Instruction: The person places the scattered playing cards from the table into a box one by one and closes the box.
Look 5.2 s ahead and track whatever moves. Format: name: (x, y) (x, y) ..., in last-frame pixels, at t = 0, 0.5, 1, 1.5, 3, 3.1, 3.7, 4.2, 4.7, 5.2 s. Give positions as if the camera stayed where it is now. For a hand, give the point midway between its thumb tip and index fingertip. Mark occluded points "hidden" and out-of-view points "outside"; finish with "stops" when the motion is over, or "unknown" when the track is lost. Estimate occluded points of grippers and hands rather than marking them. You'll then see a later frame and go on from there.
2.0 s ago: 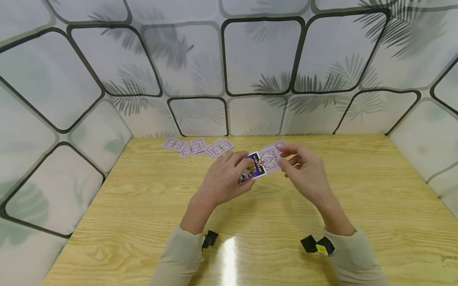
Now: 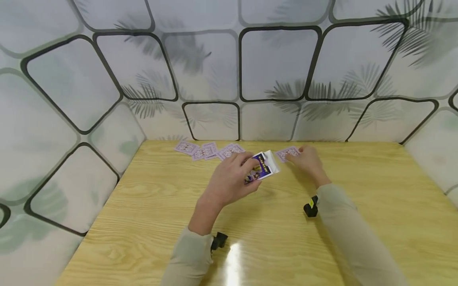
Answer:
purple-backed playing card: (288, 153) (288, 154) (288, 160) (295, 160) (300, 145) (300, 145) (294, 151) (290, 154) (287, 156) (281, 160)
right hand: (292, 154) (292, 152) (292, 162) (297, 161) (307, 149) (308, 148) (303, 151) (299, 155) (296, 154) (292, 154)

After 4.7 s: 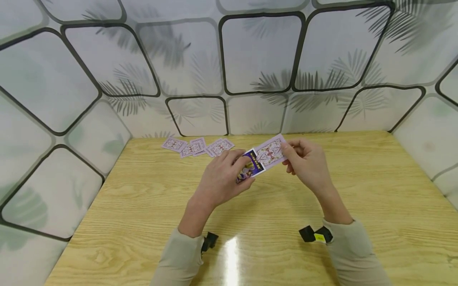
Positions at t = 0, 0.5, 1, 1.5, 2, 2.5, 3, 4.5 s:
purple playing card box: (249, 166) (250, 166) (250, 165) (245, 156) (237, 151) (246, 152) (273, 151) (284, 156)
left hand: (251, 170) (251, 170) (251, 169) (247, 159) (237, 148) (240, 148) (267, 161) (232, 171)
right hand: (282, 148) (278, 149) (276, 151) (275, 153) (254, 159) (255, 155) (270, 152) (281, 157)

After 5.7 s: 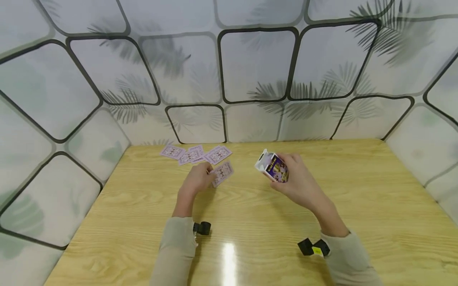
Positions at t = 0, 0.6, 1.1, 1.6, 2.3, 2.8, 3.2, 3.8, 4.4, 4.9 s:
purple playing card box: (275, 168) (274, 168) (272, 170) (271, 174) stops
purple-backed playing card: (221, 173) (226, 150) (240, 157) (241, 161) (245, 164) (244, 167) (244, 168) (245, 169) (252, 167) (257, 167)
left hand: (214, 176) (218, 153) (227, 155) (232, 157) (236, 159) (235, 159) (236, 159) (237, 156) (242, 158) (248, 161)

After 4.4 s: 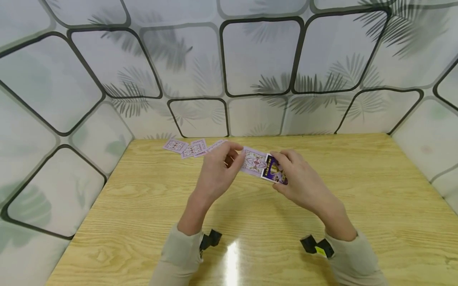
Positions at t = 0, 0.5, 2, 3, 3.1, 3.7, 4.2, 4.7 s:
purple-backed playing card: (218, 145) (218, 145) (218, 145) (218, 145) (218, 145) (218, 145) (223, 157) (224, 161)
left hand: (245, 153) (251, 156) (249, 161) (231, 155) (226, 153) (222, 159) (220, 161) (216, 162)

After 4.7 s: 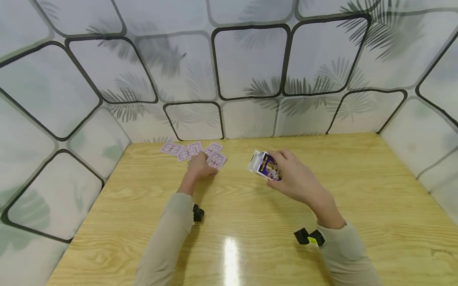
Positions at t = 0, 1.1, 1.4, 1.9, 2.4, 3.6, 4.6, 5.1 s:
purple-backed playing card: (216, 160) (231, 144) (232, 150) (236, 156) (237, 158) (242, 160) (246, 162) (247, 165)
left hand: (211, 164) (224, 145) (227, 148) (230, 152) (232, 153) (237, 154) (241, 155) (242, 156)

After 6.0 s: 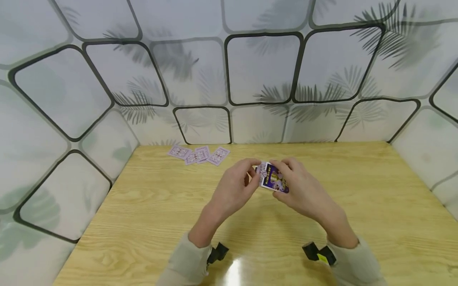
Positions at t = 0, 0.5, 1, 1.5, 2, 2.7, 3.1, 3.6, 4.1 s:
purple-backed playing card: (219, 156) (219, 156) (219, 156) (219, 156) (219, 156) (221, 155) (224, 161) (226, 163) (222, 166)
left hand: (260, 169) (264, 173) (265, 174) (265, 178) (254, 168) (216, 162) (216, 166) (219, 163) (217, 168)

